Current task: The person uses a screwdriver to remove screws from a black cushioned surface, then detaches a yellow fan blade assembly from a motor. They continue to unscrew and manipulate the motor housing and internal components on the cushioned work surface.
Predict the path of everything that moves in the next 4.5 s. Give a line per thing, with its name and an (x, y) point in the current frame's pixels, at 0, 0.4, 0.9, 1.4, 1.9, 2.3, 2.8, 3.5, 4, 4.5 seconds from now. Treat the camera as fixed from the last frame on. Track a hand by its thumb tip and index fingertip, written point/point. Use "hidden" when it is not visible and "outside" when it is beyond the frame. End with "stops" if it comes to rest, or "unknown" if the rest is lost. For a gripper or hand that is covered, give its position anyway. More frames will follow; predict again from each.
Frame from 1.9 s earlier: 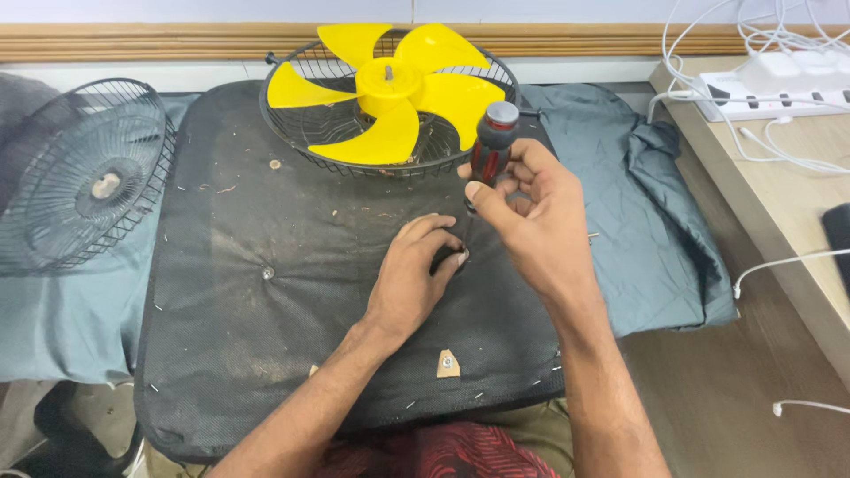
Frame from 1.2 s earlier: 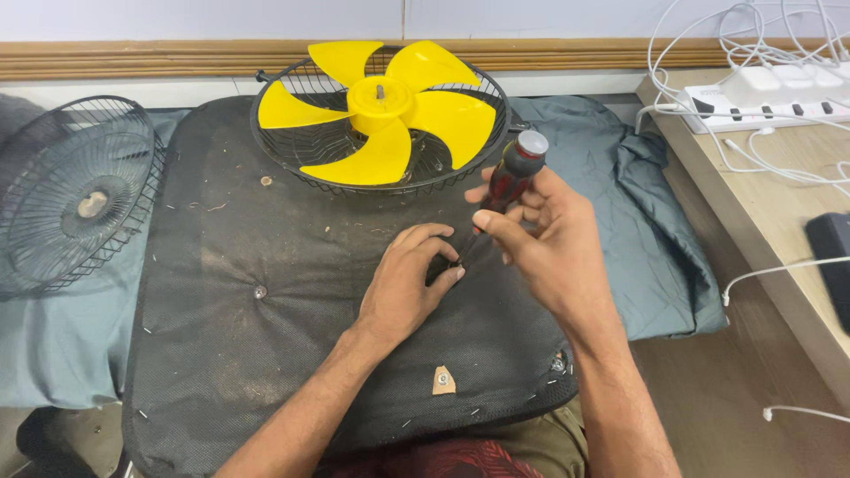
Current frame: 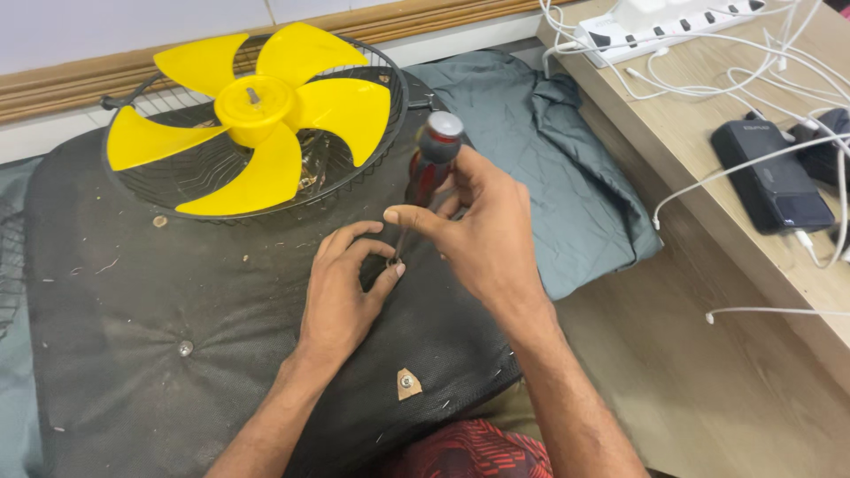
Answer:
red and black screwdriver: (424, 182) (437, 180) (434, 175) (416, 172) (414, 179) (409, 172) (388, 175) (381, 182) (401, 187) (387, 176)
small silver screw: (394, 263) (380, 260) stops
left hand: (397, 272)/(390, 255) (385, 270)/(379, 257) (384, 270)/(377, 256) (386, 272)/(379, 259) (367, 291)/(362, 251) (329, 302)/(324, 270) (387, 274)/(374, 259) (384, 274)/(375, 259) (384, 273)/(377, 262) (383, 273)/(375, 266)
right hand: (400, 217)/(424, 180) (416, 216)/(436, 189) (397, 205)/(427, 175) (390, 214)/(397, 168) (390, 220)/(396, 186) (385, 214)/(385, 180) (369, 222)/(370, 182) (358, 217)/(400, 187) (363, 214)/(399, 191) (369, 212)/(375, 185)

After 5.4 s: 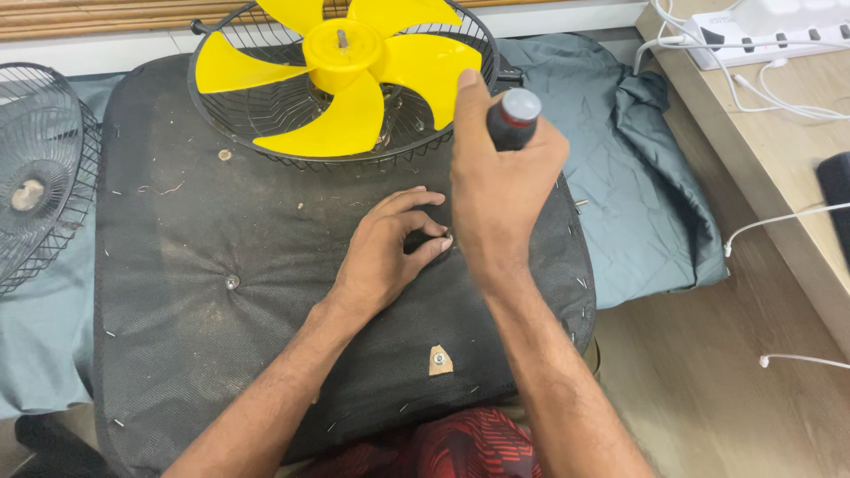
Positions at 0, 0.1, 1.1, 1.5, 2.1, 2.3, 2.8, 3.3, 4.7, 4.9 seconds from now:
red and black screwdriver: (502, 137) (503, 130) (510, 165) (493, 147) (483, 146) (500, 138) (474, 164) (479, 151) (482, 158) (485, 170)
right hand: (467, 83)/(465, 149) (470, 89)/(474, 136) (461, 153)/(486, 196) (451, 112)/(458, 166) (431, 140)/(466, 183) (466, 101)/(474, 150) (417, 160)/(448, 193) (436, 115)/(446, 168) (424, 158)/(462, 198) (428, 157)/(455, 200)

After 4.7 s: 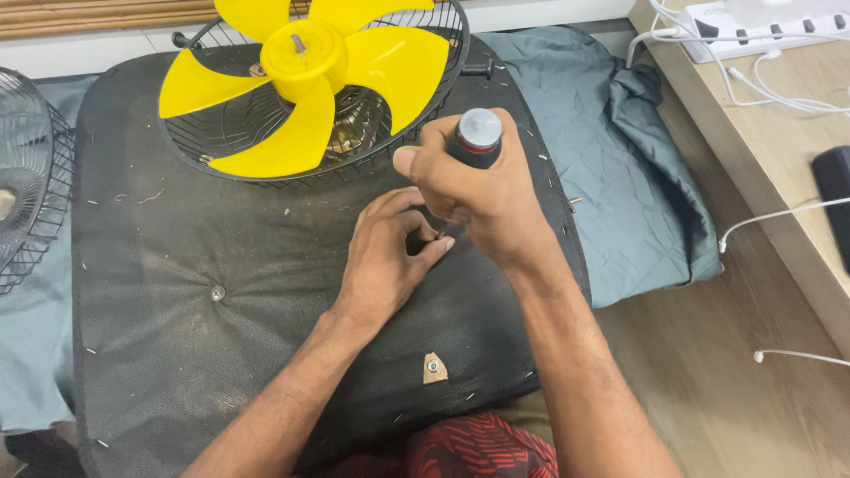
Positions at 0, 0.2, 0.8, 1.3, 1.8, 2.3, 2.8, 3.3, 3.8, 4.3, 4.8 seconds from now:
red and black screwdriver: (467, 159) (471, 171) (537, 127) (459, 173) (470, 176) (449, 184) (434, 186) (415, 156) (436, 101) (354, 43) (311, 80)
yellow-bladed fan with motor and rear grille: (312, 73) (312, 73) (312, 73) (308, 80) (312, 73) (303, 75) (290, 69) (296, 67) (289, 37) (298, 138) (303, 162)
small silver screw: (441, 235) (442, 237) (425, 248) stops
left hand: (451, 246)/(425, 245) (449, 254)/(422, 247) (310, 214)/(325, 196) (210, 140)/(246, 127) (220, 133)/(62, 53) (360, 87)/(289, 22) (308, 55)/(247, 14) outside/(269, 24) outside (258, 110)/(301, 114) (133, 181)/(160, 180)
right hand: (408, 160)/(448, 200) (412, 159)/(442, 203) (486, 75)/(500, 123) (424, 98)/(442, 115) (444, 101)/(440, 121) (416, 100)/(422, 117) (439, 89)/(413, 105) (347, 129)/(383, 68) (355, 46)/(391, 46) (280, 113)/(314, 39) (275, 144)/(315, 79)

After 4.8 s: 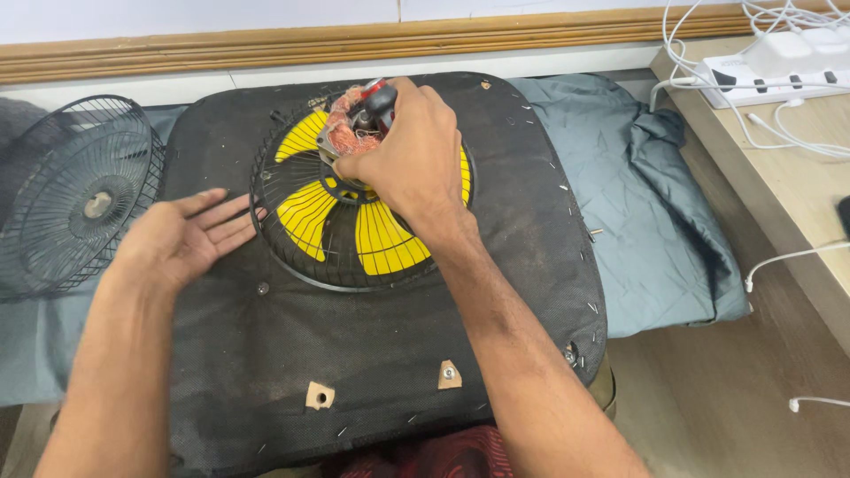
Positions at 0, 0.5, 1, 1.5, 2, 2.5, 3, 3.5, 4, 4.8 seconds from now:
red and black screwdriver: (377, 106) (376, 134) (425, 95) (431, 168) (429, 164) (453, 68) (448, 19) (444, 16) (449, 9) (447, 8)
yellow-bladed fan with motor and rear grille: (361, 177) (364, 186) (366, 184) (372, 197) stops
small silver screw: (485, 84) (485, 84) (485, 84) (485, 84) (485, 84) (485, 84) (485, 84) (422, 82) stops
left hand: (216, 187)/(237, 188) (379, 197)/(321, 124) (394, 189)/(322, 130) (381, 212)/(308, 149) (371, 207)/(313, 154) (297, 114)/(320, 139) (387, 94)/(387, 82) (412, 98)/(416, 88) stops
right hand: (342, 159)/(380, 106) (331, 158)/(367, 96) (403, 103)/(412, 93) (389, 125)/(389, 126) (386, 120)/(385, 128) (439, 38)/(452, 27) outside outside outside outside

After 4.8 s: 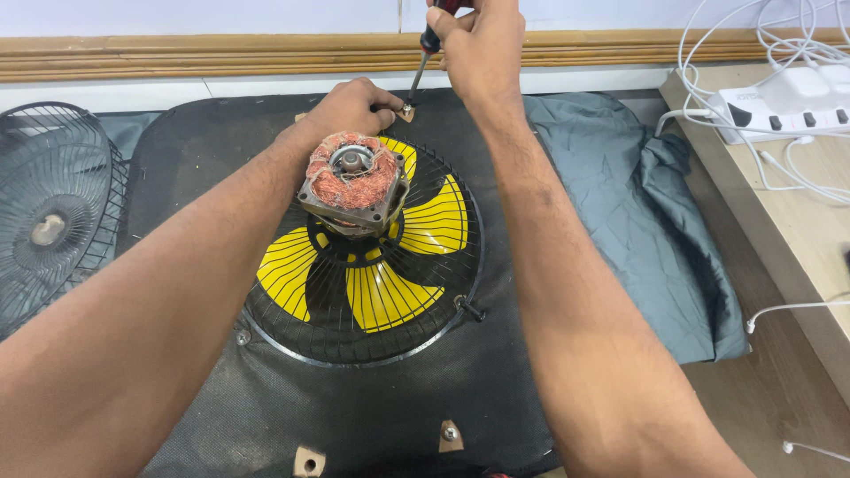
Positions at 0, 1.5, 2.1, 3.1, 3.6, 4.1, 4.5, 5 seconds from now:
right hand: (433, 10)/(443, 3) (427, 8)/(445, 9) (427, 14)/(443, 15) (435, 7)/(439, 9) (431, 11)/(442, 16) (435, 15)/(452, 17) (432, 15)/(450, 18) (433, 12)/(445, 13)

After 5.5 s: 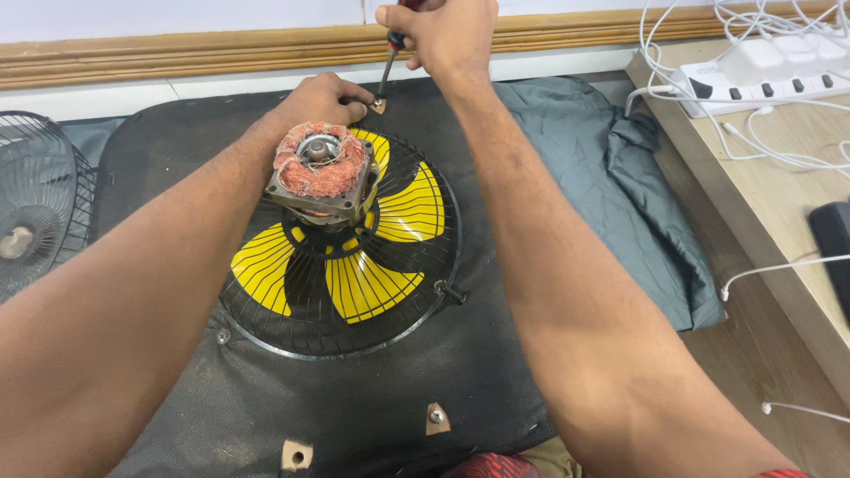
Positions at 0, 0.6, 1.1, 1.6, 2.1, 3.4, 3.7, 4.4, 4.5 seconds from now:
red and black screwdriver: (400, 24) (412, 3) (398, 16) (393, 40) (406, 37) (396, 46) (405, 52) (393, 50) (396, 57)
left hand: (362, 111)/(369, 99) (360, 117)/(367, 106) (351, 116)/(362, 113) (347, 126)/(353, 123) (356, 139)/(356, 131) (351, 141)/(350, 136) stops
right hand: (389, 13)/(404, 17) (392, 12)/outside (377, 30)/(384, 7) (374, 55)/(387, 40) (391, 49)/(405, 33) (380, 58)/(407, 44) (386, 58)/(405, 39) (374, 63)/(388, 41) (374, 67)/(396, 52)

